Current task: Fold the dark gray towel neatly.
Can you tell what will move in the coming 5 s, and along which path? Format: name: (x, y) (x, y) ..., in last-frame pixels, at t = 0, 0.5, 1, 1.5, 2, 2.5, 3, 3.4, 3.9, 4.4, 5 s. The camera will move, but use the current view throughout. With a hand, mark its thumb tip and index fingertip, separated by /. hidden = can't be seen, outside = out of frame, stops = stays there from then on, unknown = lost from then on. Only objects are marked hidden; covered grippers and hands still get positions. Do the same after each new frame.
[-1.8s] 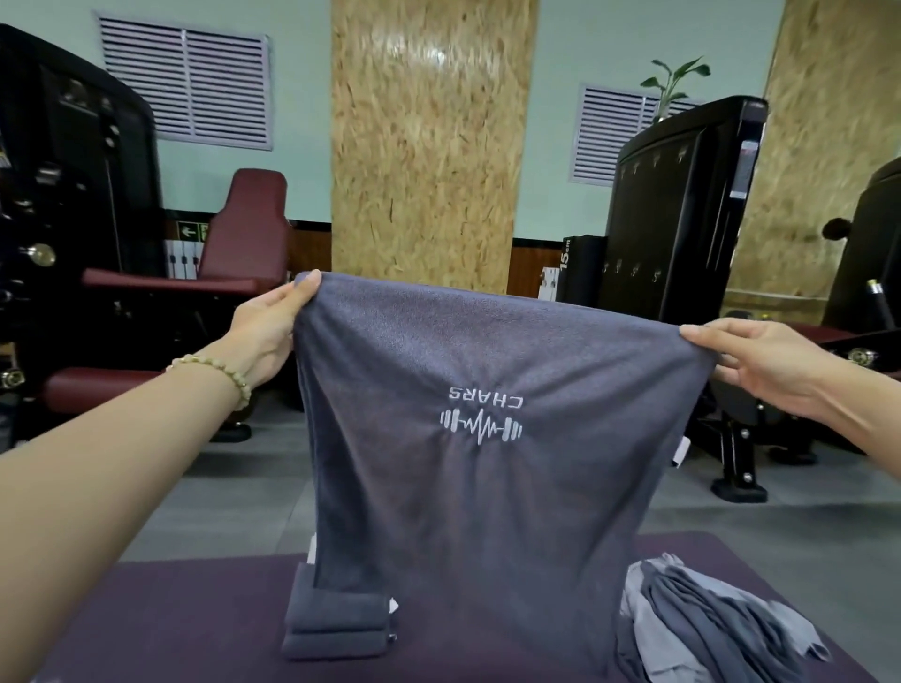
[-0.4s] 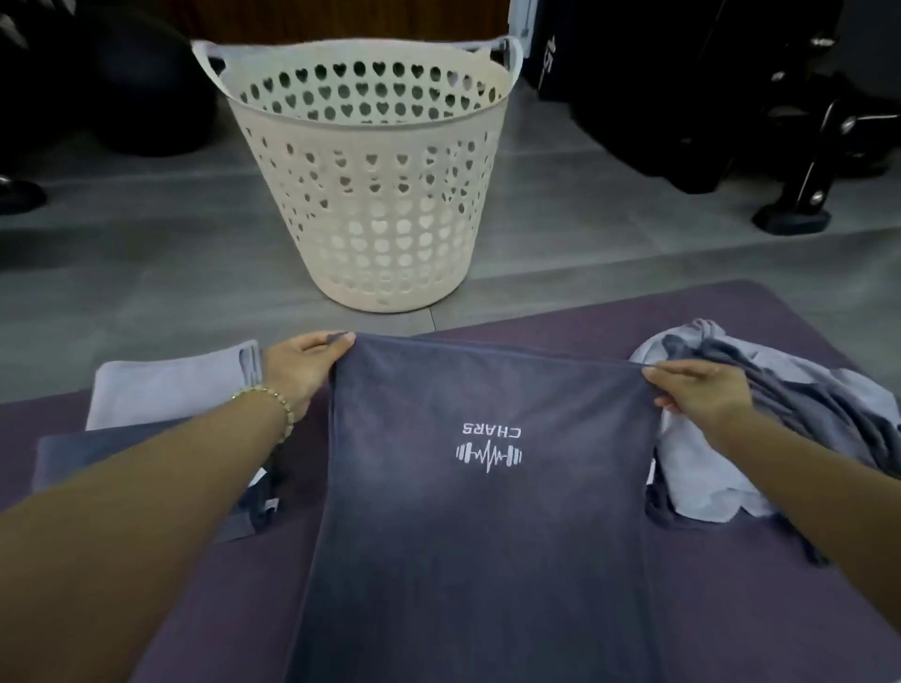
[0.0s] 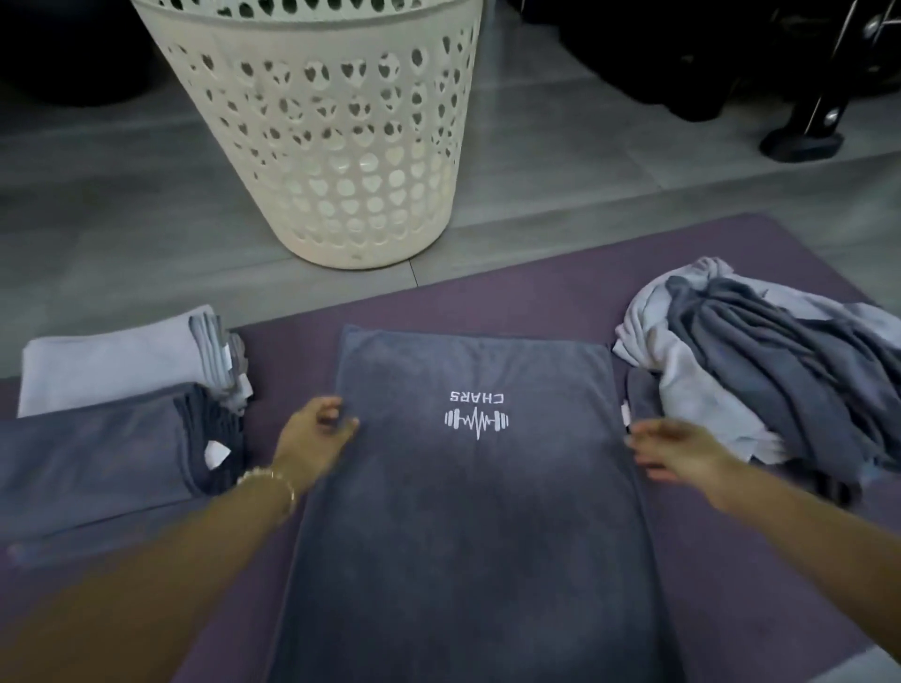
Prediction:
dark gray towel with logo: (476, 514) (480, 519) (474, 530) (479, 525) (480, 500) (478, 469) (477, 470) (463, 570) (462, 582) (460, 563) (461, 506)
left hand: (354, 425)/(338, 409) (307, 615)/(290, 625) (264, 674)/outside outside (286, 524)/(287, 540) (348, 522)/(302, 522) (327, 502)/(320, 507) (287, 640)/(283, 649) (322, 658)/(322, 602) (291, 565)/(313, 545) (313, 414)/(310, 423)
right hand: (625, 442)/(625, 434) (652, 644)/(673, 649) outside outside (694, 563)/(698, 568) (637, 548)/(653, 581) (625, 520)/(633, 536) (644, 656)/(640, 666) (606, 642)/(615, 618) (657, 573)/(637, 547) (603, 443)/(618, 462)

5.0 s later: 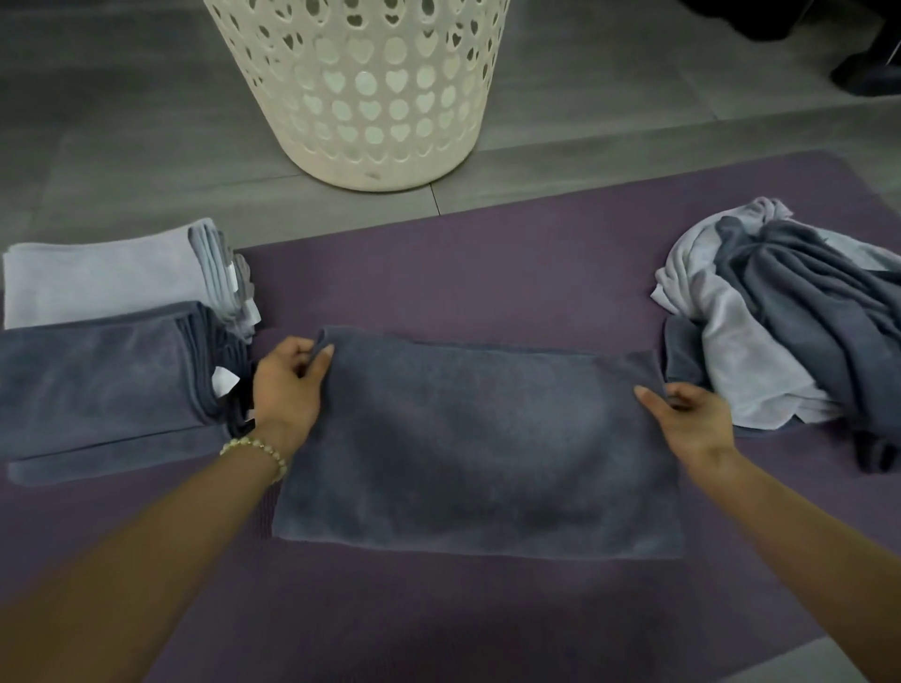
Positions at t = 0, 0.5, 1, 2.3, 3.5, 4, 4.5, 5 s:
dark gray towel with logo: (483, 448) (488, 436) (493, 440) (503, 454) (494, 450) (516, 453) (571, 455) (583, 455)
left hand: (328, 345)/(325, 354) (333, 425)/(310, 462) (302, 464)/(311, 487) (381, 385)/(352, 345) (329, 428)/(310, 444) (362, 399)/(396, 385) (519, 402)/(513, 350) (554, 418)/(537, 361)
right hand: (638, 392)/(653, 412) (636, 445)/(635, 452) (667, 486)/(678, 518) (630, 405)/(660, 371) (439, 474)/(445, 425) (401, 418)/(394, 404) (633, 423)/(631, 398) (640, 388)/(644, 366)

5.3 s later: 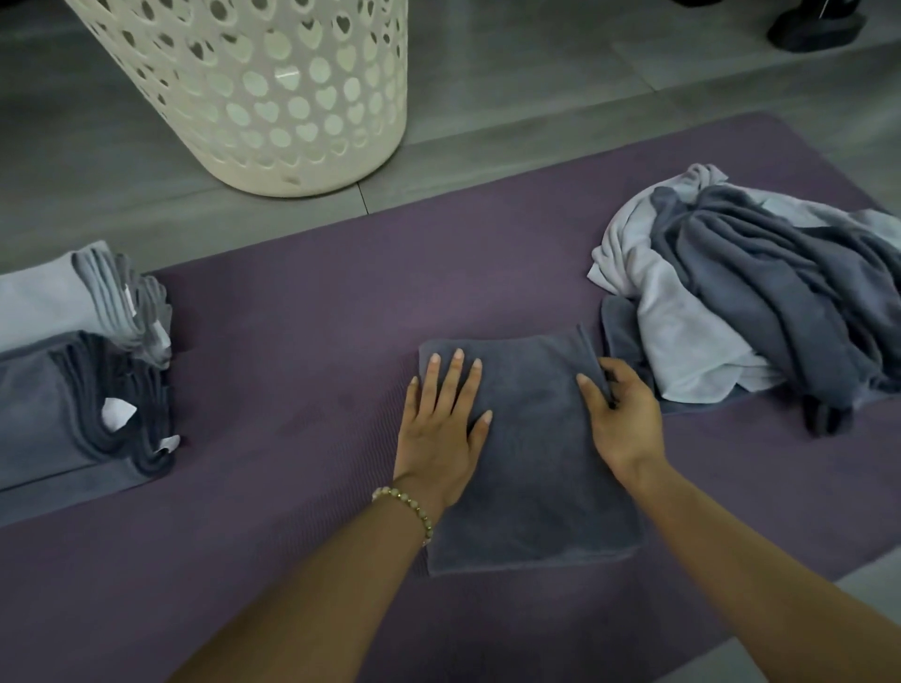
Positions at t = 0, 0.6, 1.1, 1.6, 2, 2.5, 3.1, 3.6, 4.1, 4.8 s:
dark gray towel with logo: (521, 448) (518, 449) (520, 452) (520, 452) (520, 452) (521, 451) (507, 453) (463, 374) (449, 443) (448, 494)
left hand: (489, 403)/(473, 359) (490, 460)/(464, 414) (482, 390)/(467, 336) (475, 421)/(441, 362) (499, 486)/(465, 421) (464, 417)/(448, 426) (446, 395)/(458, 417) (390, 274)/(413, 313) (371, 405)/(366, 458) (373, 428)/(376, 452)
right hand: (580, 375)/(591, 361) (593, 468)/(609, 485) (528, 396)/(529, 341) (553, 407)/(599, 360) (558, 490)/(577, 418) (561, 411)/(579, 428) (566, 410)/(550, 430) (521, 310)/(505, 338) (517, 431)/(504, 435) (503, 423)/(521, 450)

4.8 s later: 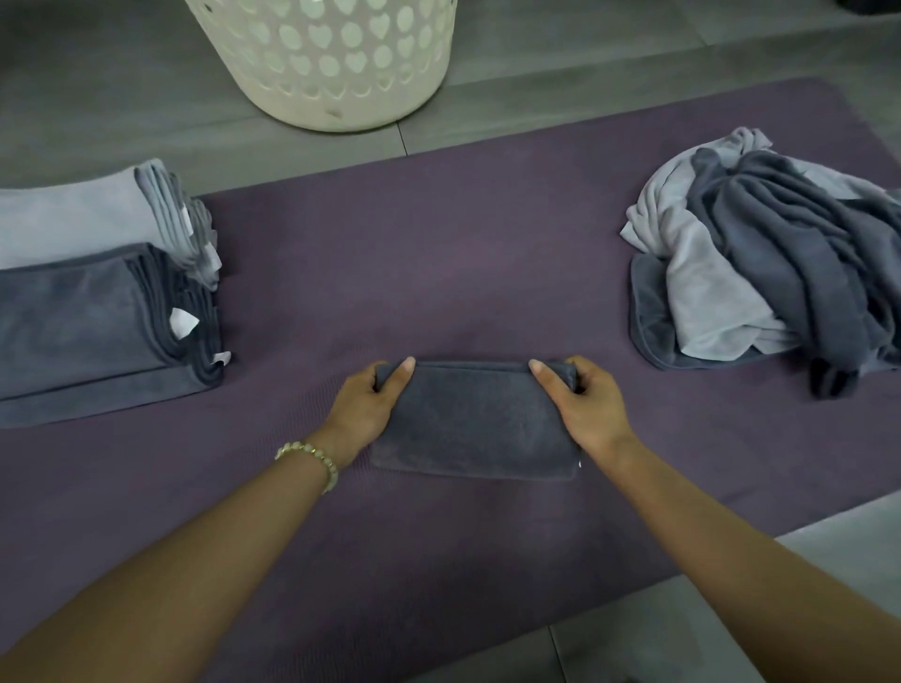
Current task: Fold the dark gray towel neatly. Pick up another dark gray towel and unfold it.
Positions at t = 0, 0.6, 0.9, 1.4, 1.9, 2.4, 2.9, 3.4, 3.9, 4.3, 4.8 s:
dark gray towel with logo: (479, 420) (475, 419) (475, 419) (477, 420) (468, 391) (90, 249) (16, 296) (37, 292) (44, 299) stops
dark gray towel with logo: (802, 253) (802, 253) (802, 253) (802, 253) (802, 253) (802, 253) (802, 253) (802, 253) (802, 253) (802, 253) (776, 262)
left hand: (412, 357)/(411, 380) (450, 389)/(452, 344) (451, 383)/(444, 345) (419, 387)/(380, 385) (411, 363)/(416, 378) outside/(50, 252) outside outside outside (393, 112)/(363, 82) (723, 264)/(691, 240)
right hand: (532, 361)/(546, 387) (508, 364)/(520, 331) (492, 404)/(508, 355) (525, 404)/(557, 408) (517, 376)/(510, 386) (160, 201)/(192, 211) (68, 258)/(113, 265) (81, 255)/(162, 257) (175, 176)/(250, 163) (614, 143)/(666, 105) (824, 259)/(863, 252)

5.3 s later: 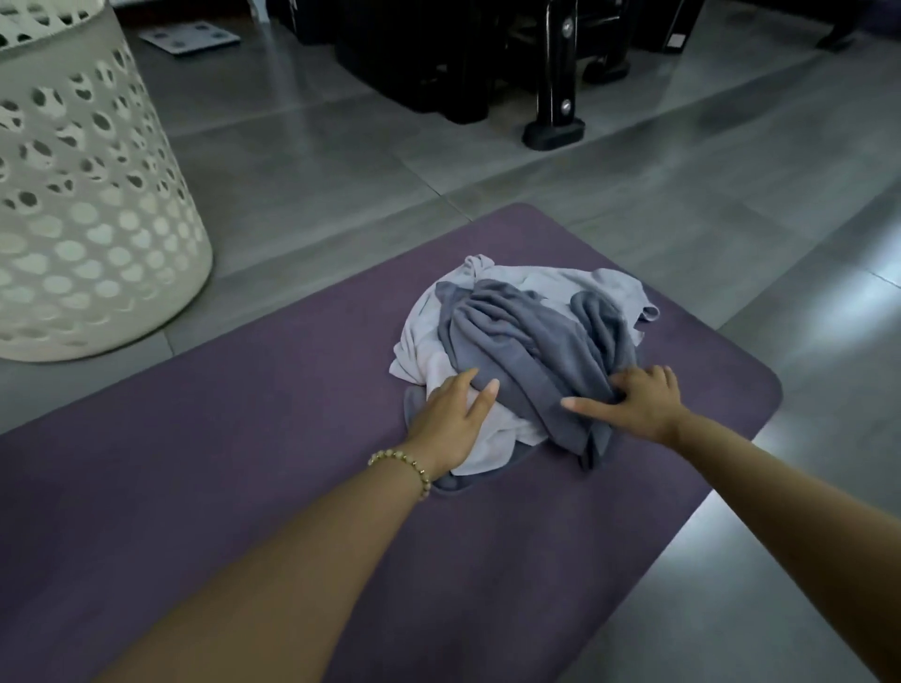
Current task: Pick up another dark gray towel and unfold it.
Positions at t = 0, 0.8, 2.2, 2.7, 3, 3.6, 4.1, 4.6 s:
dark gray towel with logo: (542, 352) (285, 498) hidden hidden hidden hidden hidden hidden

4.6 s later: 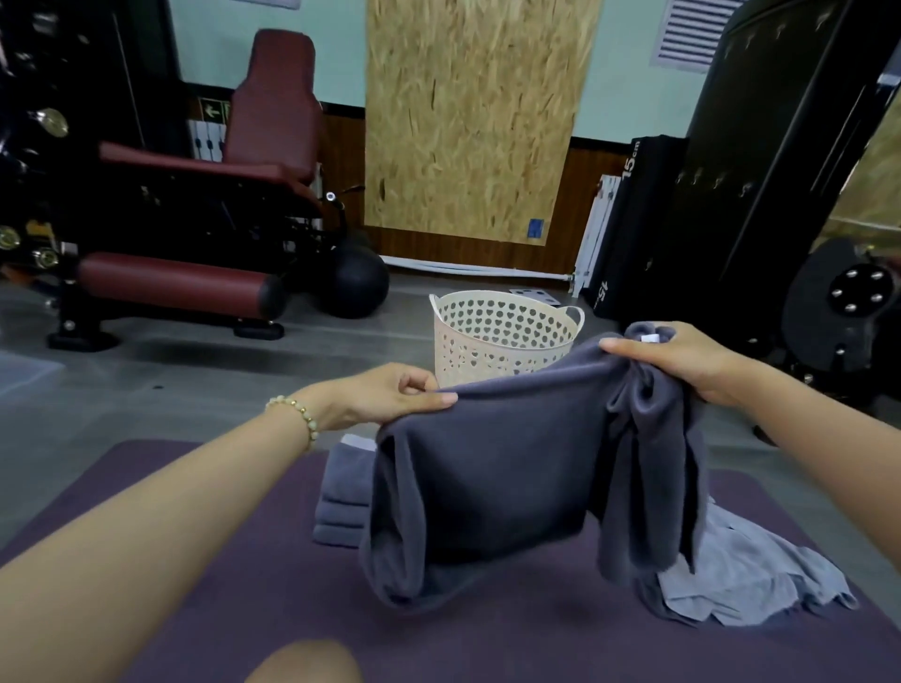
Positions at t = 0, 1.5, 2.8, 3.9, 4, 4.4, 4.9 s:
dark gray towel with logo: (521, 458) (487, 555) (581, 602) (449, 544) (449, 544) (416, 548) (413, 520)
left hand: (457, 396)/(435, 412) (501, 479)/(496, 474) (628, 521)/(623, 529) (337, 473)/(334, 474) (343, 477)/(345, 479) (340, 460)/(363, 473) (349, 479)/(344, 494)
right hand: (597, 341)/(613, 349) (589, 528)/(601, 527) (733, 615)/(736, 630) (391, 475)/(396, 466) (376, 464)/(383, 452) (360, 476)/(364, 478) (357, 424)/(355, 428)

